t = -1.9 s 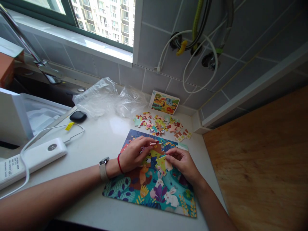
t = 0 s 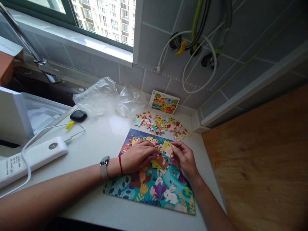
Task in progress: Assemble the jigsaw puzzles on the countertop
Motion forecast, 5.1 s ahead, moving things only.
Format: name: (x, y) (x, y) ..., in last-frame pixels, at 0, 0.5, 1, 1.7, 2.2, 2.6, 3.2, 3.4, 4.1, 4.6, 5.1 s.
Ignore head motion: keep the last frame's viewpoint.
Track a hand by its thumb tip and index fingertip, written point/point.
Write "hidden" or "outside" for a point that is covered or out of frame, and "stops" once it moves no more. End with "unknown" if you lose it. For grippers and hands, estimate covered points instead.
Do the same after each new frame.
puzzle reference picture card: (164, 102) (164, 102) (164, 102) (164, 103) (159, 102) (164, 107) (157, 129) (160, 129) (169, 102) (166, 105) (167, 102)
yellow-green and pink puzzle piece: (167, 149) (166, 149) (161, 153) stops
left hand: (156, 157)/(159, 154) (155, 157)/(158, 157) (158, 174)/(158, 162) (148, 142)/(152, 144) (134, 122)/(140, 127) (130, 119)/(139, 122) (135, 123)/(142, 116) (143, 130)/(143, 115) (135, 122)/(141, 122) (137, 123)/(144, 131) (137, 123)/(144, 132)
right hand: (171, 145)/(171, 144) (171, 146)/(170, 144) (166, 149)/(165, 147) (171, 107)/(175, 105) (167, 106)/(172, 107) (181, 117)/(186, 118) (183, 143)/(175, 138) (181, 140)/(183, 133) (176, 104)/(180, 104) (174, 108)/(177, 108) (175, 105)/(179, 106)

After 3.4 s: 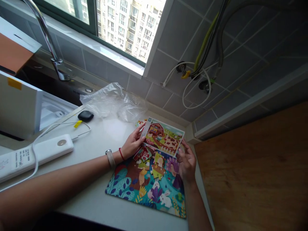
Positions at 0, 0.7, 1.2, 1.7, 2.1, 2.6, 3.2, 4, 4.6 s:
puzzle reference picture card: (163, 137) (169, 113) (165, 115) (167, 112) stops
red barn window puzzle piece: (145, 153) (145, 153) (145, 153) (145, 153) (145, 153) (145, 153) (145, 155) (163, 149) (162, 146)
pale mint puzzle piece: hidden hidden hidden hidden hidden hidden hidden (150, 158) (151, 175)
left hand: (148, 136)/(147, 122) (141, 128)/(145, 129) (143, 129)/(147, 137) (143, 130)/(147, 138) (143, 130)/(147, 138) (140, 128)/(146, 137) (142, 148)/(148, 147) (146, 170)/(155, 150) (146, 191)/(157, 174)
right hand: (179, 149)/(181, 142) (175, 116)/(178, 116) (172, 119)/(175, 119) (173, 117)/(177, 117) (173, 117)/(177, 118) (168, 139)/(168, 139) (140, 162)/(145, 147) (164, 154)/(165, 143) (163, 150)/(164, 142)

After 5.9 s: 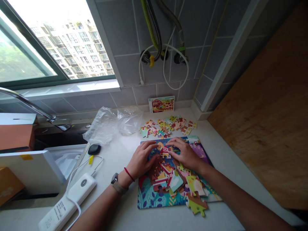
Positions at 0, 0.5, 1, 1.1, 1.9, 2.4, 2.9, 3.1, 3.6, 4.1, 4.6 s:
orange arch puzzle piece: (160, 147) (160, 146) (160, 146) (160, 146) (160, 146) (156, 147) (152, 148) (154, 148) stops
left hand: (159, 156)/(161, 148) (167, 177)/(168, 164) (159, 166)/(164, 161) (164, 173)/(164, 160) (163, 163)/(163, 154) (159, 151)/(157, 145) (148, 143)/(151, 142) (149, 143)/(152, 142) (155, 153)/(156, 143) (152, 151)/(154, 141) (152, 151)/(154, 142)
right hand: (170, 151)/(165, 146) (168, 151)/(166, 149) (167, 172)/(166, 163) (166, 172)/(164, 162) (166, 159)/(163, 155) (165, 152)/(169, 149) (168, 154)/(167, 146) (168, 157)/(166, 148) (168, 156)/(167, 149) stops

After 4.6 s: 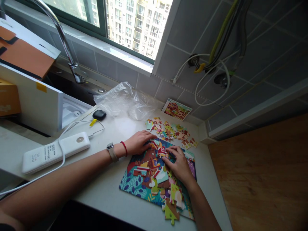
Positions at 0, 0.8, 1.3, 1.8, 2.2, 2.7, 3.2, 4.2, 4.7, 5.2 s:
red barn door puzzle piece: (154, 171) (154, 171) (154, 171) (154, 171) (154, 171) (154, 171) (154, 171) (155, 165) (158, 160) (158, 159)
left hand: (151, 145)/(157, 139) (152, 146)/(157, 140) (152, 146)/(157, 140) (153, 146)/(157, 140) (154, 146)/(156, 143) (151, 140)/(156, 139) (148, 135)/(152, 133) (154, 146)/(156, 141) (155, 156)/(158, 144) (153, 164)/(155, 155)
right hand: (164, 156)/(164, 149) (169, 150)/(167, 146) (168, 151)/(166, 147) (166, 151)/(168, 154) (166, 154)/(165, 155) (166, 155)/(169, 158) (161, 172)/(162, 161) (153, 174)/(152, 155) (160, 165)/(158, 153) (165, 157)/(163, 152)

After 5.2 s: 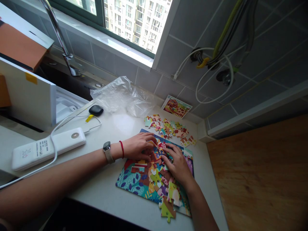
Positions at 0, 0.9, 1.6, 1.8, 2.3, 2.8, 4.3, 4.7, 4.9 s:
red and white striped puzzle piece: (138, 168) (138, 168) (138, 168) (138, 168) (138, 168) (138, 168) (143, 158) (143, 154) (143, 155)
left hand: (151, 161)/(153, 152) (152, 144)/(153, 143) (149, 157)/(153, 152) (150, 160)/(151, 150) (149, 148)/(152, 143) (151, 146)/(153, 141) (138, 165)/(138, 155) (141, 161)/(145, 150) (138, 161)/(146, 153)
right hand: (163, 155)/(161, 149) (162, 157)/(159, 149) (164, 154)/(164, 152) (158, 161)/(159, 152) (157, 159)/(158, 148) (157, 159)/(159, 152) (162, 154)/(160, 151) (160, 156)/(159, 151) (158, 160)/(157, 153)

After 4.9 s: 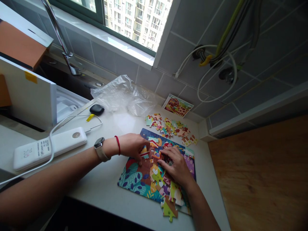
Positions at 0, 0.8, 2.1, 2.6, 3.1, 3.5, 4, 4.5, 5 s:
red and white striped puzzle piece: (145, 154) (156, 140) (160, 144) (161, 144) (159, 147) (159, 148) (159, 148) (160, 146) (167, 143)
red barn door puzzle piece: (156, 158) (150, 165) stops
left hand: (139, 161)/(147, 152) (155, 141)/(151, 140) (153, 145)/(157, 139) (154, 145)/(156, 141) (154, 144)/(156, 142) (154, 145)/(156, 142) (155, 145)/(156, 143) (155, 141)/(158, 140) (155, 150)/(159, 141)
right hand: (159, 159)/(159, 152) (159, 160)/(158, 159) (165, 143)/(165, 142) (167, 142)/(167, 140) (162, 148)/(161, 146) (162, 148)/(161, 146) (164, 147)/(162, 144) (166, 146)/(163, 142) (174, 143)/(173, 139)

